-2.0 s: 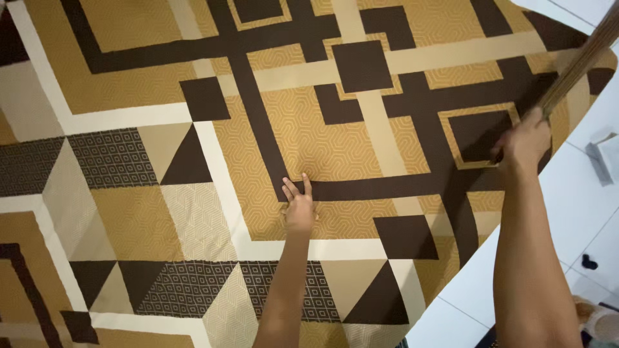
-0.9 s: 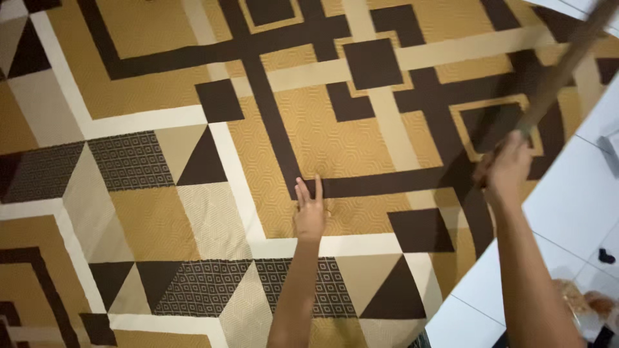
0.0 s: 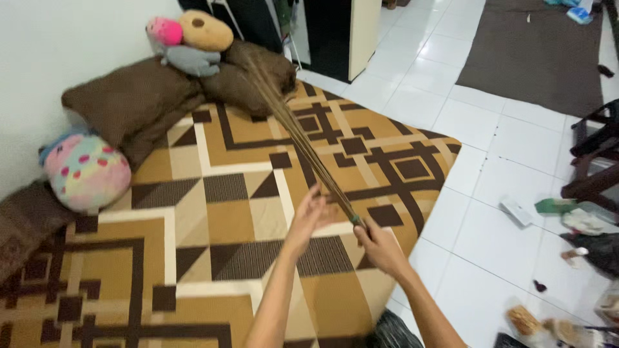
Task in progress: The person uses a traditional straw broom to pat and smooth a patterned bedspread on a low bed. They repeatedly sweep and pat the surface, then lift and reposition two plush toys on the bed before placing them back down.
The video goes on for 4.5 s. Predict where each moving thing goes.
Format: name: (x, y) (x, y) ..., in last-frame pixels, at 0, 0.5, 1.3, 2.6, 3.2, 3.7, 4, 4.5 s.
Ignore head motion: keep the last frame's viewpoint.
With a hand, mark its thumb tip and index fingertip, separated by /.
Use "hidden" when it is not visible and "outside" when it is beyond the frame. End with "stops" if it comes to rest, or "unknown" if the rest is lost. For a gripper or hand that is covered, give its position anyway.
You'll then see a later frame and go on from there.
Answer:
straw stick broom: (309, 157) (282, 229) (487, 259) (505, 77) (494, 32) (486, 11) outside outside
left hand: (322, 202)/(321, 189) (328, 258)/(327, 250) (534, 321)/(520, 301) (536, 112)/(526, 103) (520, 43)/(518, 47) (495, 11)/(495, 15) outside outside
right hand: (357, 229)/(360, 232) (380, 305)/(384, 300) (544, 326)/(540, 310) (547, 110)/(544, 108) (541, 46)/(536, 49) (541, 17)/(544, 24) (510, 3)/(512, 12) outside

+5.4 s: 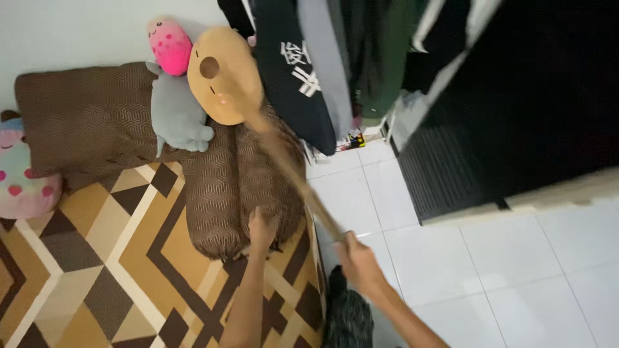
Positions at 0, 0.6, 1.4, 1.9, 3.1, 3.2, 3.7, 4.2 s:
straw stick broom: (295, 179) (371, 209) (417, 208) (360, 238) (260, 251) (253, 251) (274, 135) (274, 81)
tan capybara plush toy: (224, 75) (224, 75) (224, 75) (224, 75) (224, 75) (224, 75) (224, 75) (236, 83)
left hand: (276, 217)/(264, 209) (280, 219)/(268, 199) (290, 227)/(287, 218) (334, 246)/(329, 209) (314, 264)/(309, 252) (316, 255)/(310, 247) (280, 160)/(268, 140) (239, 118)/(223, 131)
right hand: (336, 242)/(344, 239) (379, 261)/(382, 268) (421, 245)/(426, 254) (409, 275)/(427, 273) (384, 317)/(393, 276) (361, 302)/(374, 260) (330, 182)/(341, 179) (312, 135)/(318, 137)

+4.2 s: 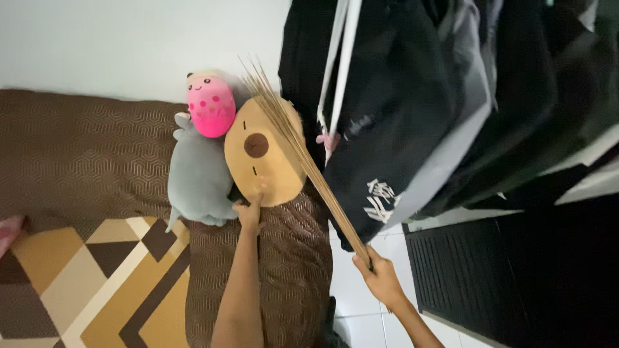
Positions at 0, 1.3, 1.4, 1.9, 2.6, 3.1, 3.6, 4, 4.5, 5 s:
straw stick broom: (317, 179) (489, 283) (554, 287) outside (432, 284) outside hidden (486, 301) (471, 311) outside
tan capybara plush toy: (264, 152) (359, 346) outside (462, 334) (491, 346) outside outside outside outside outside
left hand: (261, 195)/(239, 201) outside outside outside outside outside outside outside outside outside
right hand: (354, 258)/(359, 257) outside outside outside outside outside outside outside outside outside

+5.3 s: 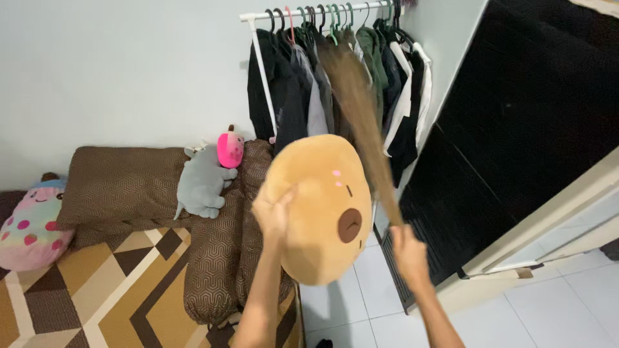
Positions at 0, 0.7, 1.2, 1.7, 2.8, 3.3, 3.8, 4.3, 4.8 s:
straw stick broom: (372, 150) (390, 156) (380, 152) (352, 159) (333, 194) (264, 207) (221, 154) (236, 121) (249, 131)
tan capybara plush toy: (319, 209) (337, 243) (362, 241) (341, 212) (260, 243) (264, 265) (252, 204) (245, 177) (247, 186)
left hand: (292, 188)/(281, 177) (314, 224)/(309, 196) (343, 222)/(323, 218) (311, 221)/(310, 201) (226, 260)/(220, 237) (248, 252)/(234, 250) (243, 210)/(229, 211) (224, 186)/(217, 183) (241, 196)/(222, 189)
right hand: (394, 231)/(398, 234) (375, 243)/(381, 228) (356, 248)/(364, 234) (370, 249)/(372, 239) (368, 261)/(373, 266) (297, 283)/(310, 257) (270, 202)/(266, 187) (262, 164)/(265, 154) (271, 166)/(272, 162)

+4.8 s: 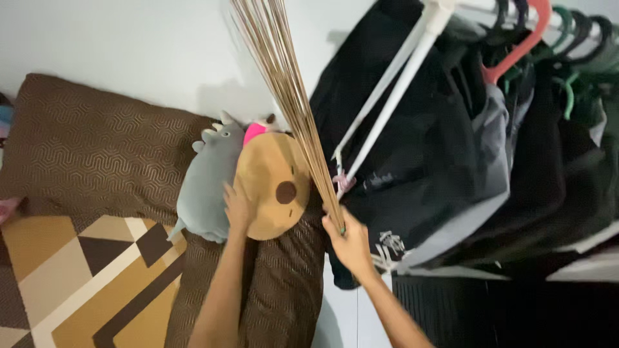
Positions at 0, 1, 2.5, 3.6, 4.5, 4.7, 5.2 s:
straw stick broom: (305, 130) (310, 181) outside outside hidden hidden hidden
tan capybara plush toy: (272, 186) (275, 176) (221, 166) stops
left hand: (260, 196)/(233, 177) (271, 208)/(239, 189) outside/(392, 318) outside unknown
right hand: (325, 220)/(328, 207) (326, 234)/(322, 240) outside unknown

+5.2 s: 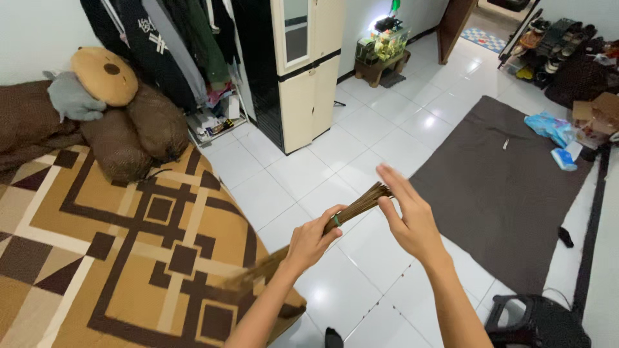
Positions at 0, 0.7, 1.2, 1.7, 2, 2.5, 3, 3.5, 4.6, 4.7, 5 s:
straw stick broom: (309, 240) outside outside outside outside outside outside outside outside outside outside
left hand: (342, 229)/(342, 207) outside outside outside outside outside outside outside outside outside outside
right hand: (380, 195)/(376, 173) outside outside outside outside outside outside outside outside outside outside

